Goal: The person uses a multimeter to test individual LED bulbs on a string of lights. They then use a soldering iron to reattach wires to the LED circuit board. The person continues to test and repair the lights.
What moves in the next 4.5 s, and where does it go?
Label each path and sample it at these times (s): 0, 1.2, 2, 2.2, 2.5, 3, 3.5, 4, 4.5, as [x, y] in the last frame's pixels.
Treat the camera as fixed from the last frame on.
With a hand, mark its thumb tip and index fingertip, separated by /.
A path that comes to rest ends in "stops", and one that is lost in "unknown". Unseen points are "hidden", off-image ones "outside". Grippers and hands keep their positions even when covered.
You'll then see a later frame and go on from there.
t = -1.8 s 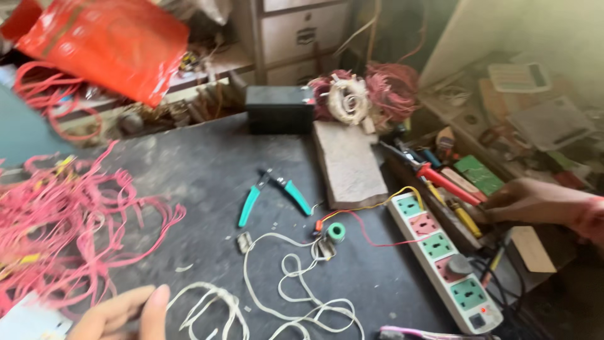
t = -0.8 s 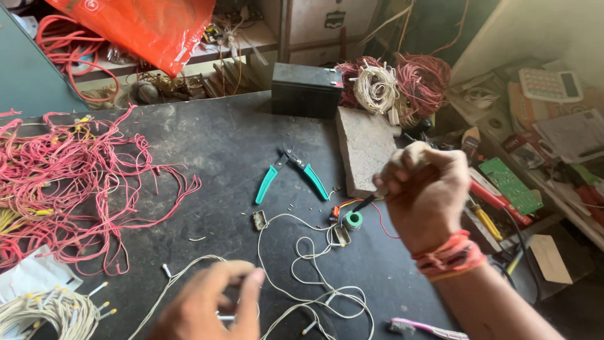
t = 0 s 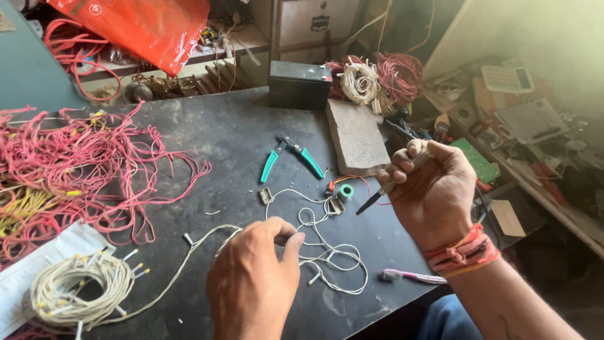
tester screwdriver with black tip: [396, 177] [414, 128] [403, 133] [403, 132] [402, 131] [386, 133] [372, 136] [397, 125] [371, 157]
white LED light string: [302, 247] [320, 212] [319, 187] [318, 190] [317, 193] [312, 197] [305, 203] [305, 199] [307, 197]
small circuit board with orange capacitor: [330, 188] [330, 188] [330, 188] [330, 188] [333, 190] [331, 198] [324, 198] stops
left hand: [300, 235]/[285, 233] [328, 221]/[321, 214] [344, 169]/[340, 158] [343, 167]/[338, 158] [339, 171]/[334, 170] [347, 194]/[338, 176] [341, 200]/[333, 187] [334, 187]/[328, 183] [324, 176]/[321, 178]
right hand: [432, 144]/[419, 156] [445, 109]/[429, 123] [411, 115]/[405, 128] [415, 113]/[408, 125] [421, 111]/[411, 123] [406, 120]/[397, 132] [390, 122]/[381, 134] [384, 114]/[383, 120] [360, 160]/[354, 152]

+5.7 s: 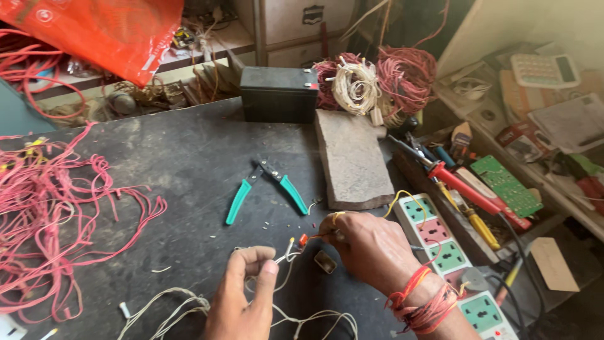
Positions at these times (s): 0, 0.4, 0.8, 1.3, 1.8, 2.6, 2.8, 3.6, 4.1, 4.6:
tester screwdriver with black tip: [377, 241] [382, 242] [376, 241] [374, 242] [349, 209] [322, 232] [320, 232] [324, 226] stops
white LED light string: [269, 302] [236, 306] [232, 308] [234, 309] [227, 315] stops
small circuit board with orange capacitor: [303, 242] [298, 245] [297, 251] [299, 250] [295, 248] [291, 250] stops
left hand: [272, 263]/[269, 254] [268, 269]/[268, 254] [278, 292]/[267, 257] [280, 288]/[269, 257] [281, 290]/[268, 260] stops
right hand: [332, 236]/[324, 233] [334, 243]/[321, 235] [335, 246]/[323, 235] [333, 243]/[326, 233] [329, 210]/[321, 198] [363, 196]/[353, 213] [361, 197]/[352, 214] [369, 192]/[358, 208] stops

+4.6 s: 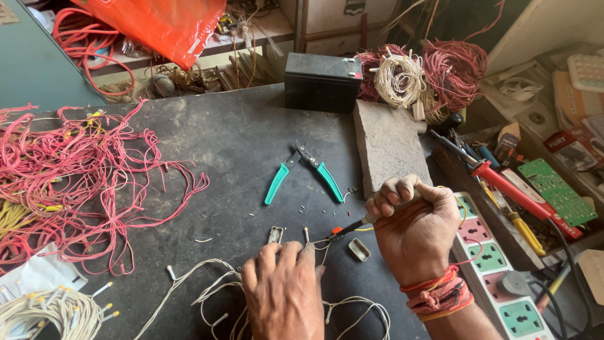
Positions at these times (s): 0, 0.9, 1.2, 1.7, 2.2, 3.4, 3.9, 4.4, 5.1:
tester screwdriver with black tip: [375, 215] [398, 204] [391, 209] [389, 209] [387, 209] [384, 210] stops
right hand: [424, 184]/[411, 200] [450, 176]/[436, 190] [442, 179]/[429, 195] [438, 179]/[422, 195] [438, 179]/[419, 195] [436, 182]/[416, 196] [421, 184]/[404, 202] [421, 183]/[404, 201] [428, 181]/[409, 198]

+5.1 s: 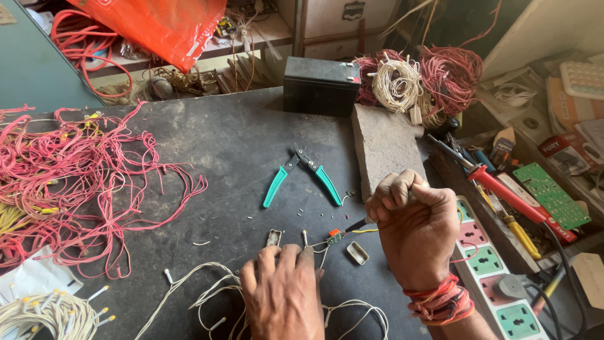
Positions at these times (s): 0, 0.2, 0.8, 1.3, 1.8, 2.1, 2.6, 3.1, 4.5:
tester screwdriver with black tip: [377, 212] [377, 212] [453, 193] [401, 224] [401, 236] [393, 225] [392, 215] [391, 217] [399, 221]
white LED light string: [269, 295] [269, 295] [269, 294] [266, 294] [269, 291] [267, 283] [272, 282] [273, 279] [280, 286]
small circuit board with orange capacitor: [334, 236] [334, 236] [334, 237] [338, 237] [345, 249] [339, 239] [339, 222] [341, 220] [354, 242]
left hand: [319, 276]/[306, 242] [319, 277]/[305, 242] [321, 277]/[308, 244] [319, 274]/[315, 255] [318, 269]/[319, 259] [313, 258]/[313, 247] [308, 253]/[306, 234] [307, 246]/[303, 233] [313, 252]/[309, 243]
right hand: [425, 186]/[406, 202] [426, 185]/[407, 202] [455, 163]/[434, 181] [370, 231]/[376, 224] [379, 247]/[383, 241] [376, 238]/[379, 235] [367, 219]/[366, 204] [369, 216]/[368, 215] [371, 227]/[377, 234]

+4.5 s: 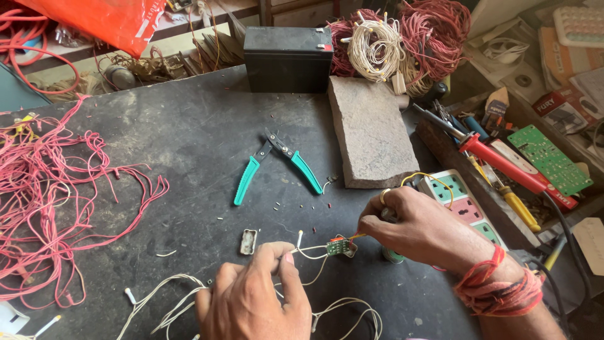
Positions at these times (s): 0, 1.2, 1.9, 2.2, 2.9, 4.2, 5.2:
tester screwdriver with black tip: [389, 215] [386, 214] hidden hidden hidden [264, 338] [162, 294]
white LED light string: [260, 297] [259, 295] [231, 312] [231, 312] [231, 312] [231, 312] outside
small circuit board with orange capacitor: [337, 246] [336, 243] [334, 220] [319, 226] stops
left hand: [289, 263]/[285, 251] [291, 266]/[284, 242] [370, 326]/[348, 333] [335, 330]/outside unknown
right hand: [355, 226]/[365, 231] [353, 223]/[365, 226] [346, 208]/[355, 209] [246, 263]/[256, 239] outside/[141, 317] [282, 255]/[242, 316] [98, 327]/[98, 312]

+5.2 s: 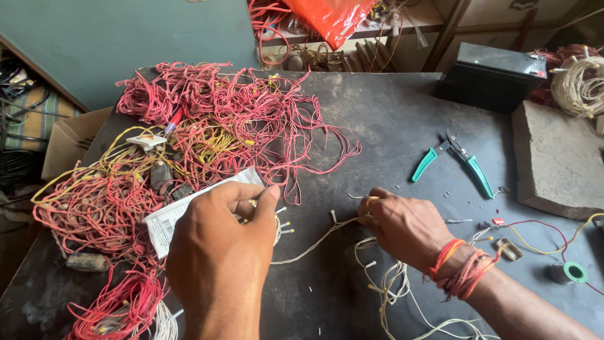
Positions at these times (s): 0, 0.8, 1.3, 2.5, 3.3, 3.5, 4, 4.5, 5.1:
tester screwdriver with black tip: [415, 217] [492, 195] outside [555, 261] [588, 272] [579, 279] [529, 269] [444, 291] [444, 286]
white LED light string: [392, 274] [406, 280] stops
left hand: [276, 188]/[257, 196] [284, 196]/[259, 203] [284, 203]/[269, 201] [304, 201]/[285, 204] [319, 231]/[296, 232] [324, 236]/[301, 234] [330, 230]/[313, 230] [325, 222]/[306, 223] [327, 221]/[306, 222]
right hand: [366, 221]/[361, 213] [458, 201]/[455, 200] [555, 236]/[555, 229] [510, 273]/[515, 270] [538, 291]/[543, 286] [532, 299]/[536, 294] [494, 255]/[482, 270] [503, 257]/[472, 273] [504, 257]/[472, 266]

